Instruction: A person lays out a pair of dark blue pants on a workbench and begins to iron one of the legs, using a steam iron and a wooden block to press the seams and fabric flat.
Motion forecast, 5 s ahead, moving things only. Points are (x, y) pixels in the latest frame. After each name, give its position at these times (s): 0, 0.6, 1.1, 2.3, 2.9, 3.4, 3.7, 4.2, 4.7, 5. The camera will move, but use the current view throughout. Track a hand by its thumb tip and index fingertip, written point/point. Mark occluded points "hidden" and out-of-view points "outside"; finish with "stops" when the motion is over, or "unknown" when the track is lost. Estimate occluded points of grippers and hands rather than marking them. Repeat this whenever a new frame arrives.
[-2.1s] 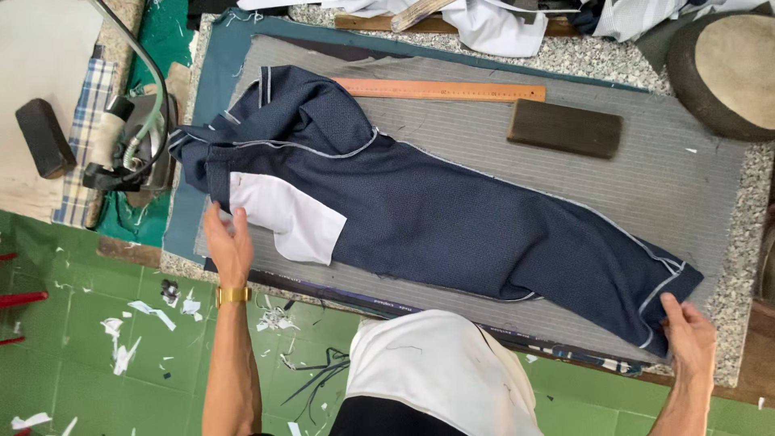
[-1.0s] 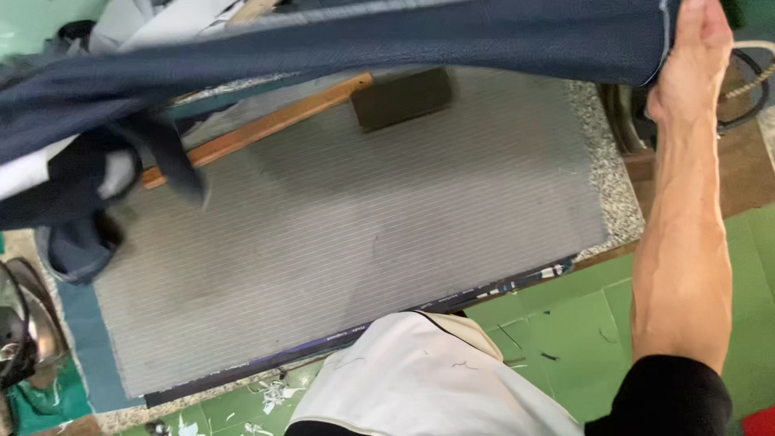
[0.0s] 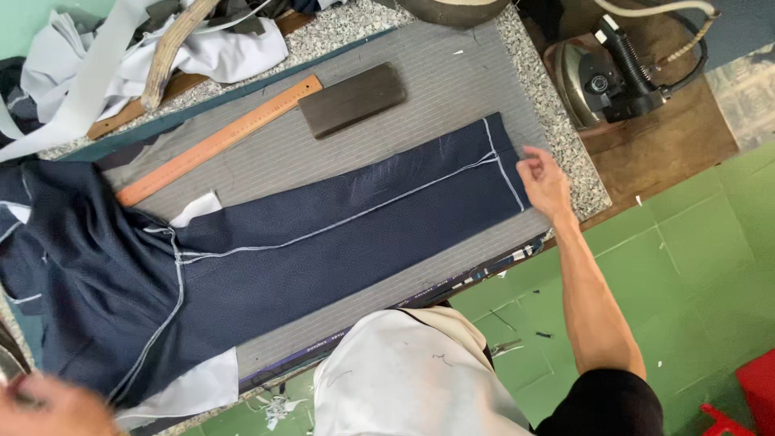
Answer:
left hand: (54, 358)/(43, 349) (268, 301)/(259, 297) (261, 317)/(244, 325) (250, 330)/(243, 343) (405, 232)/(387, 202) (476, 211)/(469, 182) (473, 203)/(468, 183) (478, 207)/(470, 178) (482, 212)/(470, 185) (498, 205)/(483, 175)
right hand: (517, 166)/(521, 152) (518, 190)/(519, 179) (518, 188)/(518, 178) (521, 194)/(521, 181) (476, 202)/(474, 177) (477, 206)/(475, 178) (479, 213)/(478, 180) (489, 198)/(487, 173) (537, 150)/(529, 140) (605, 92)/(629, 53)

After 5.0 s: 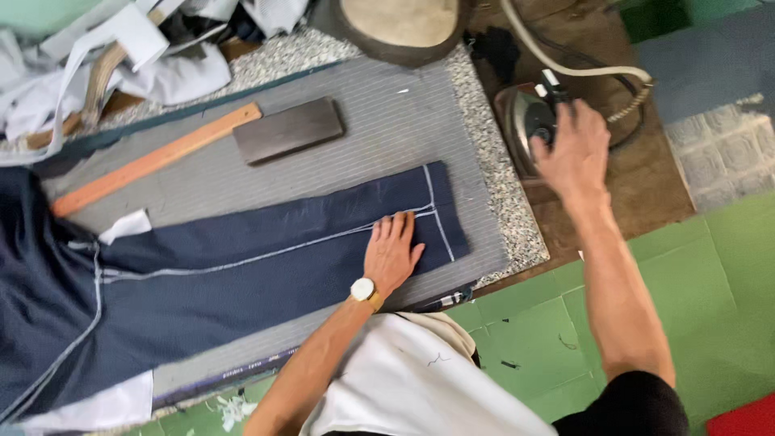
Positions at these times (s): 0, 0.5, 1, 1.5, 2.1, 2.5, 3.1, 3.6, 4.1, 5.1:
steam iron with black handle: (542, 127) (553, 134) (539, 181) (450, 209) (466, 208) (393, 217) (436, 214) (346, 237) (334, 243) (267, 252)
left hand: (424, 247)/(412, 214) (438, 243)/(427, 207) (432, 250)/(417, 215) (399, 254)/(379, 224) (377, 252)/(358, 226) (347, 260)/(324, 236) (337, 263)/(314, 239) (284, 275)/(261, 253) (215, 285)/(195, 265) (150, 297)/(121, 280)
right hand: (535, 144)/(559, 108) (535, 105)/(551, 97) (508, 174)/(519, 153) (406, 229)/(413, 214) (424, 227)/(439, 214) (352, 243)/(364, 229) (399, 233)/(411, 219) (302, 260)/(316, 243) (295, 264)/(312, 247) (221, 279)/(238, 257)

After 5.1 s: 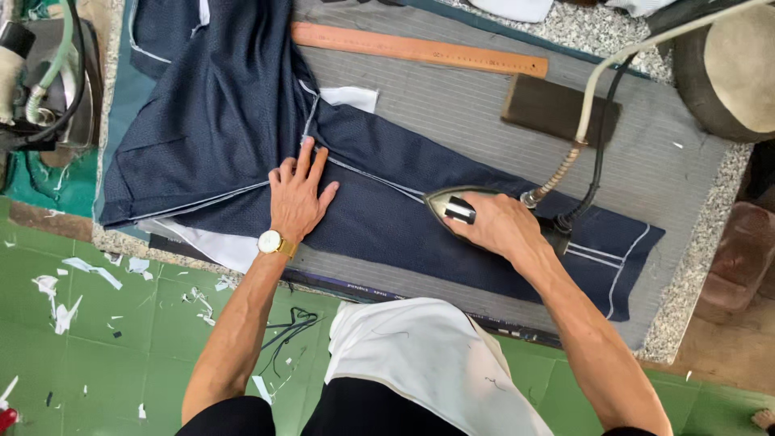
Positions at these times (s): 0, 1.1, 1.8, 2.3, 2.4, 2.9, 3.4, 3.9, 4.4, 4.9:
steam iron with black handle: (494, 222) (454, 206) (392, 176) (378, 169) (380, 165) (386, 174) (352, 152) (368, 165) (543, 237) (588, 244)
dark wooden block: (561, 111) (561, 111) (561, 111) (561, 111) (561, 111) (561, 111) (561, 111) (561, 111) (561, 111) (471, 118)
left hand: (338, 182)/(325, 150) (337, 177)/(324, 146) (320, 182)/(310, 149) (287, 179)/(298, 162) (290, 182)/(296, 163) (301, 169)/(309, 149) (249, 169)/(246, 168) (312, 79)/(295, 58) (542, 142)/(557, 80) (471, 150)/(445, 118)
right hand: (450, 224)/(461, 207) (409, 209)/(422, 197) (340, 179)/(352, 162) (327, 172)/(342, 154) (326, 170)/(341, 155) (335, 174)/(352, 157) (299, 155)/(314, 139) (318, 166)/(334, 160) (496, 240)/(506, 229) (545, 249)/(553, 240)

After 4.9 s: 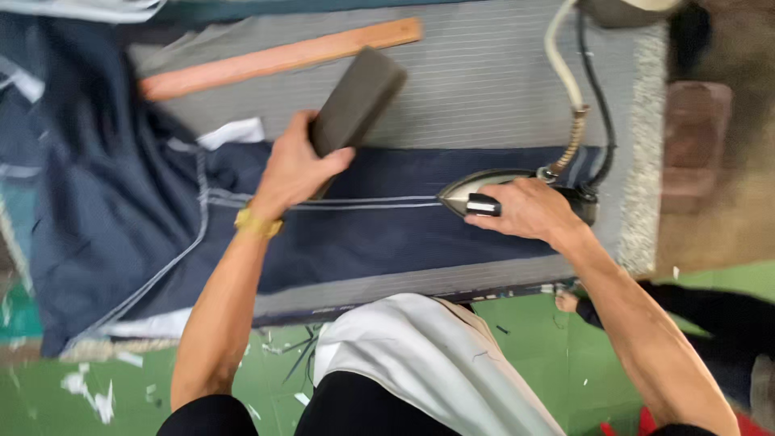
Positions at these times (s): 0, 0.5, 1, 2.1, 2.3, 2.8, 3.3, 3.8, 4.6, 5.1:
steam iron with black handle: (511, 201) (258, 226) (257, 228) (499, 228) (566, 231) (475, 224) (577, 224) (678, 231) outside (737, 157)
dark wooden block: (345, 119) outside (133, 199) (286, 209) (286, 208) (286, 207) (284, 207) (298, 208) (510, 195) (506, 151)
left hand: (354, 154)/(325, 125) (1, 381)/(52, 285) (168, 245)/(104, 197) (289, 238)/(288, 183) (288, 237)/(288, 183) (287, 237)/(286, 181) (287, 237)/(285, 180) (302, 238)/(300, 185) (501, 220)/(518, 173) (493, 178)/(504, 132)
right hand: (470, 221)/(480, 206) (251, 238)/(265, 215) (240, 241)/(263, 224) (418, 236)/(431, 226) (476, 234)/(485, 224) (384, 241)/(402, 224) (479, 231)/(486, 222) (575, 221)/(583, 216) (718, 170)/(733, 182) (706, 96)/(722, 133)

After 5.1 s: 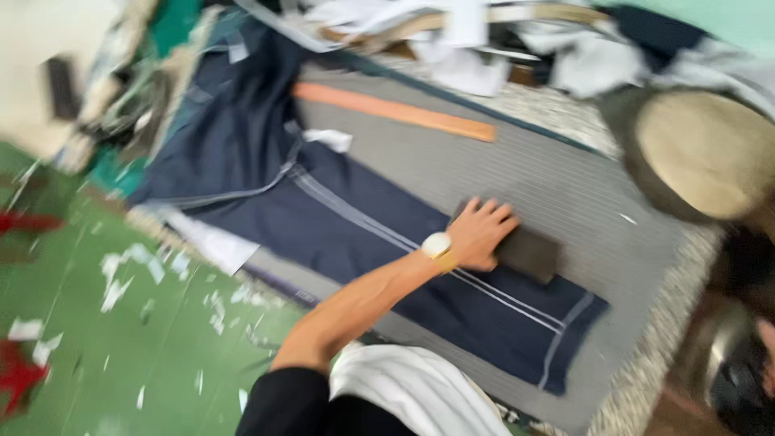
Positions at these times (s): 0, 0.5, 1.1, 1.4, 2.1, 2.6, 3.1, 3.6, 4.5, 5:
dark blue pants: (321, 218) (321, 218) (313, 198) (293, 202) (290, 189) (335, 218) (327, 214) (342, 219) (321, 226) (323, 231)
dark wooden block: (509, 242) (476, 168) stops
left hand: (488, 258)/(512, 225) (315, 258)/(322, 274) (288, 247)/(279, 265) (222, 255)/(228, 251) (159, 47)/(135, 19) (299, 206)/(308, 196) (293, 200)/(294, 195) (323, 216)/(324, 208) (208, 126)/(208, 123) (270, 165)/(266, 164)
right hand: (729, 299)/(739, 344) (673, 310)/(683, 311) (281, 88)/(305, 78) (263, 68)/(266, 57) (414, 178)/(417, 169) (460, 328)/(471, 311) (498, 279)/(526, 269) (623, 296)/(617, 270) (530, 297)/(533, 295) (536, 302)/(547, 299)

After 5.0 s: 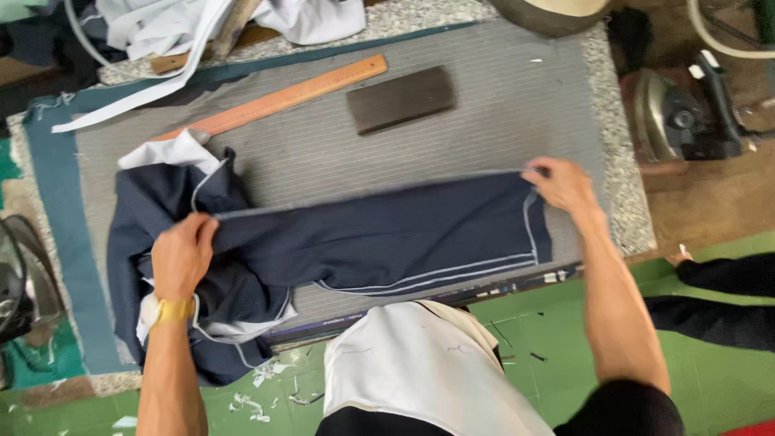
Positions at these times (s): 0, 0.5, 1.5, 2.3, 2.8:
dark blue pants: (309, 248) (310, 245) (303, 257) (299, 234) (287, 233)
left hand: (213, 223)/(209, 226) (296, 239)/(304, 237) (148, 233)/(150, 233) (224, 188)/(219, 189) (356, 198)/(339, 169)
right hand: (525, 174)/(529, 166) (608, 153)/(608, 148) (581, 167)/(584, 156) (515, 142)/(520, 141) (411, 193)/(419, 162)

